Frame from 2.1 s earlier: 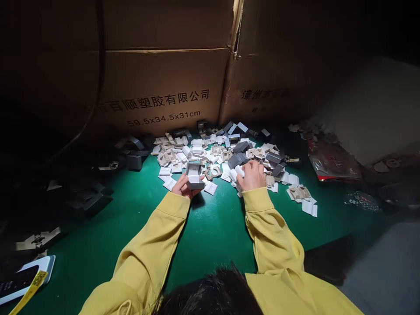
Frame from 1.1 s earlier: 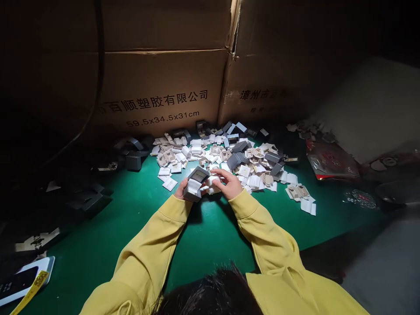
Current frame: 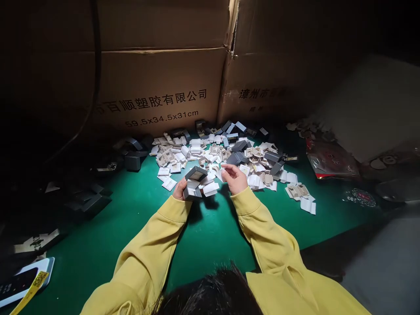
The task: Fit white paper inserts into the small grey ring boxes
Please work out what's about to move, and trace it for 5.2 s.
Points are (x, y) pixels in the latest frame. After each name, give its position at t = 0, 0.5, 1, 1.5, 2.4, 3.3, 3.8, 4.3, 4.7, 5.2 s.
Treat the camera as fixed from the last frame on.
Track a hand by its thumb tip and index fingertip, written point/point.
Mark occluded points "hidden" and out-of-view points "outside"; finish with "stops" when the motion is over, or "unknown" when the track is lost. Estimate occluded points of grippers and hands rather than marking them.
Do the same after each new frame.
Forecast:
grey ring box: (195, 183) (193, 181) (194, 181) (192, 180) (195, 182) (198, 184) (203, 180) (202, 179) (202, 179) (198, 178)
white paper insert: (210, 187) (207, 178) (211, 177) (207, 179) (207, 179) (208, 180) (209, 177) (206, 179) (207, 182) (200, 177)
left hand: (186, 178)/(197, 172) (186, 176)/(194, 174) (186, 176)/(193, 172) (186, 176)/(193, 173) (187, 177)/(196, 172) (192, 179)/(199, 173) (203, 184)/(198, 171) (203, 184)/(197, 171) (202, 183)/(197, 172) (196, 177)/(191, 171)
right hand: (220, 169)/(219, 167) (204, 183)/(208, 173) (211, 182)/(211, 171) (208, 185)/(208, 174) (208, 186)/(207, 176) (208, 184)/(207, 173) (208, 176)/(210, 170) (203, 184)/(205, 175) (203, 186)/(203, 179) (200, 191)/(200, 182)

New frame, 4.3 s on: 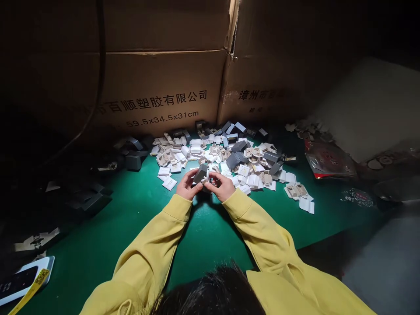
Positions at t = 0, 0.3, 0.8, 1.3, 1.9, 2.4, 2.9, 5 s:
white paper insert: (206, 179) (207, 181) (201, 177) (198, 175) (204, 178) (206, 181) (206, 186) (207, 192)
left hand: (203, 184)/(197, 171) (202, 182)/(197, 171) (196, 177)/(192, 171) (192, 175)/(191, 170) (199, 180)/(195, 170) (203, 183)/(200, 171) (204, 184)/(202, 174) (203, 184)/(206, 175)
right hand: (203, 184)/(205, 175) (204, 186)/(203, 179) (200, 191)/(200, 181) (201, 190)/(200, 182) (205, 183)/(205, 178) (204, 184)/(206, 178) (205, 188)/(202, 184) (204, 184)/(211, 182)

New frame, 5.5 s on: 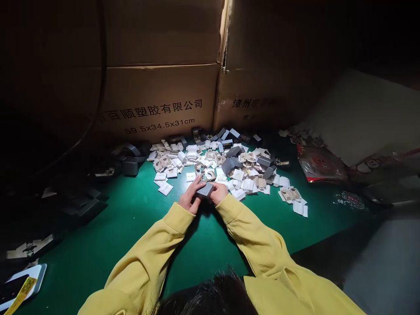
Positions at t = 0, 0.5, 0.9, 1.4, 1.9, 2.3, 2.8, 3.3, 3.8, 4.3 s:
grey ring box: (205, 190) (203, 185) (215, 180) (233, 170) (134, 179) (132, 179) (129, 183) stops
grey ring box: hidden hidden hidden hidden hidden hidden (86, 199) (162, 189) (184, 196) (161, 191)
left hand: (204, 195)/(207, 184) (200, 194)/(201, 181) (211, 189)/(217, 179) (233, 179)/(232, 165) (143, 176)/(133, 168) (133, 175)/(121, 166) (107, 197)/(99, 191) (158, 189)/(162, 192) (178, 183)/(186, 192) (153, 188)/(169, 181)

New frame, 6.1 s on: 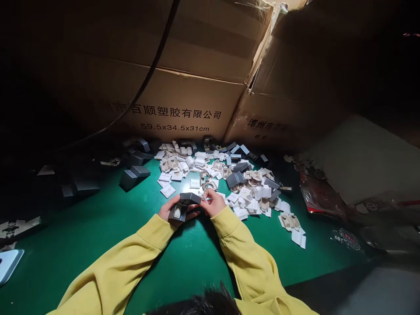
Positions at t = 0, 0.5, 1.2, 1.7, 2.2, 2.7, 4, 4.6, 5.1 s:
grey ring box: (183, 207) (177, 198) (182, 204) (181, 203) (180, 202) (187, 200) (193, 206) stops
white paper insert: hidden hidden hidden hidden (200, 196) (201, 200) (193, 208) stops
pile of white inserts and grey boxes: (224, 179) (226, 178) (202, 173) (201, 173) (198, 170) stops
left hand: (181, 196)/(188, 196) (173, 190)/(178, 187) (178, 194)/(186, 193) unknown
right hand: (198, 201)/(204, 201) (253, 188)/(255, 190) (215, 173)/(213, 164) (222, 185)/(224, 175) (204, 193)/(203, 187) (210, 196)/(204, 192) (197, 202)/(191, 199) (193, 204)/(190, 203) (192, 205)/(190, 204)

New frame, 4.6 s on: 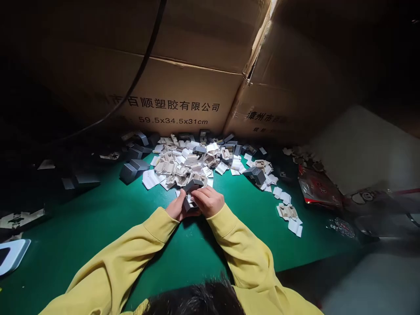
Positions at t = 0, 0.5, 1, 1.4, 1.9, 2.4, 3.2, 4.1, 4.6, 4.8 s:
white paper insert: (191, 199) (192, 199) (192, 199) (191, 200) (188, 195) (186, 191) (185, 192) (189, 195) (192, 195) (194, 197)
white paper insert: hidden hidden hidden hidden hidden hidden (212, 184) (207, 189) (204, 189) (202, 189)
right hand: (192, 196)/(189, 195) (191, 196)/(189, 195) (193, 196)/(188, 195) (187, 198)/(194, 198) (186, 197)/(192, 196) (213, 171)/(211, 173) (214, 184)/(215, 182) (209, 186)/(210, 184) (208, 187)/(208, 184) (206, 188)/(205, 186)

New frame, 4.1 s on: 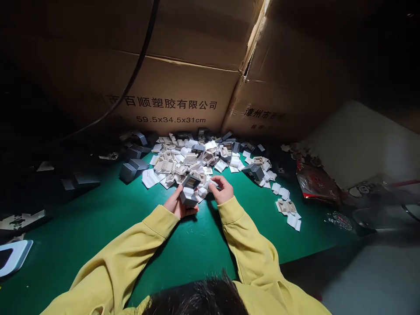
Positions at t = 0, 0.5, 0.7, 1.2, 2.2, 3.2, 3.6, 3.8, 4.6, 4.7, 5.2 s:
grey ring box: (190, 192) (192, 192) (194, 193) (196, 195) (197, 199) (184, 184) (179, 184) (178, 184) (181, 190) stops
white paper insert: (188, 192) (192, 193) (194, 195) (195, 196) (196, 200) (182, 187) (178, 187) (177, 187) (179, 192) stops
white paper insert: (207, 186) (204, 186) (202, 186) (198, 189) (202, 191) (204, 187) (199, 184) (196, 185) (196, 189) stops
left hand: (183, 186)/(198, 189) (187, 189)/(200, 193) (188, 189)/(201, 194) (191, 190)/(201, 196) (193, 193)/(200, 195) (175, 178)/(192, 183) (170, 178)/(187, 181) (168, 179)/(184, 180) (171, 184)/(187, 182) (171, 184)/(187, 181) (174, 183)/(188, 183)
right hand: (208, 183)/(209, 182) (207, 184)/(207, 182) (205, 185)/(204, 184) (201, 187)/(198, 188) (202, 186)/(202, 186) (212, 179)/(209, 178) (210, 185)/(205, 183) (205, 189)/(202, 185) (198, 195)/(195, 183) stops

